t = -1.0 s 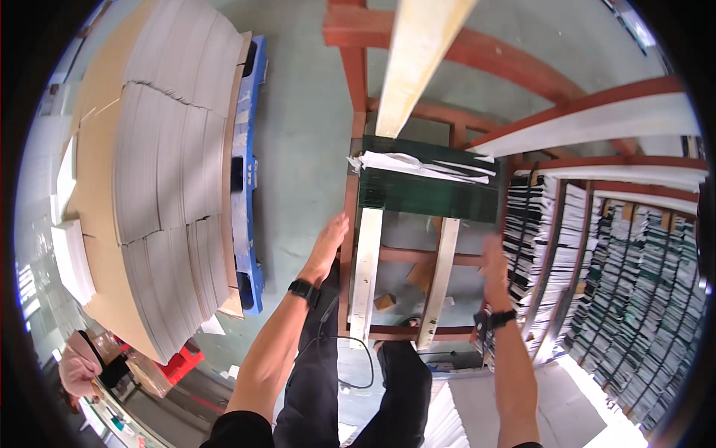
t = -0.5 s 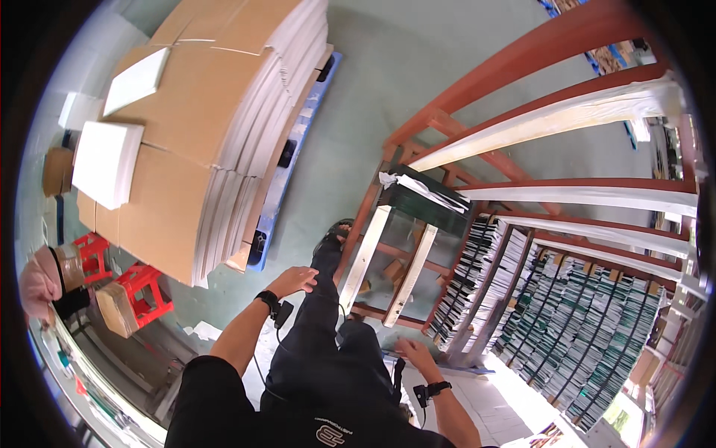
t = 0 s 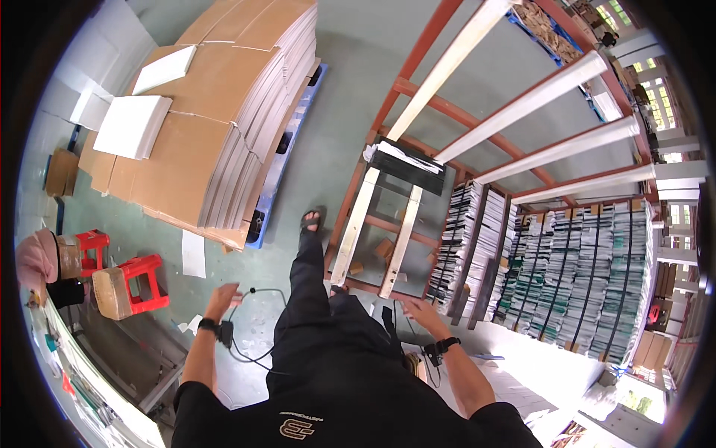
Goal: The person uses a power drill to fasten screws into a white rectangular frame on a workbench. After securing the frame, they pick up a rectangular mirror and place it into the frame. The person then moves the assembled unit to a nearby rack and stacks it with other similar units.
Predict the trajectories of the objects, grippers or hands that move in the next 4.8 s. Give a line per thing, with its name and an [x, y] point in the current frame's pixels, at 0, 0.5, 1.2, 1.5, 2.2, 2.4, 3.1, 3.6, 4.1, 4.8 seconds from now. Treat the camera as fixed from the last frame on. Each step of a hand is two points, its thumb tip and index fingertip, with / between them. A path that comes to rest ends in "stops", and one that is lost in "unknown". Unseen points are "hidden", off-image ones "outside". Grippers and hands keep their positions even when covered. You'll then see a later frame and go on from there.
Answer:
left hand: [235, 285]/[239, 286] [236, 351]/[243, 354] [227, 405]/[230, 402] [228, 400]/[232, 396] [245, 390]/[252, 388] [241, 389]/[247, 387] [220, 389]/[226, 390] [206, 398]/[210, 397] [179, 390]/[182, 389] [139, 392]/[141, 388]
right hand: [406, 301]/[403, 303] [387, 325]/[384, 328] [325, 352]/[332, 349] [337, 320]/[337, 314] [327, 258]/[330, 264] [337, 270]/[333, 274] [347, 295]/[363, 277] [327, 279]/[346, 265] [135, 388]/[138, 385] unknown

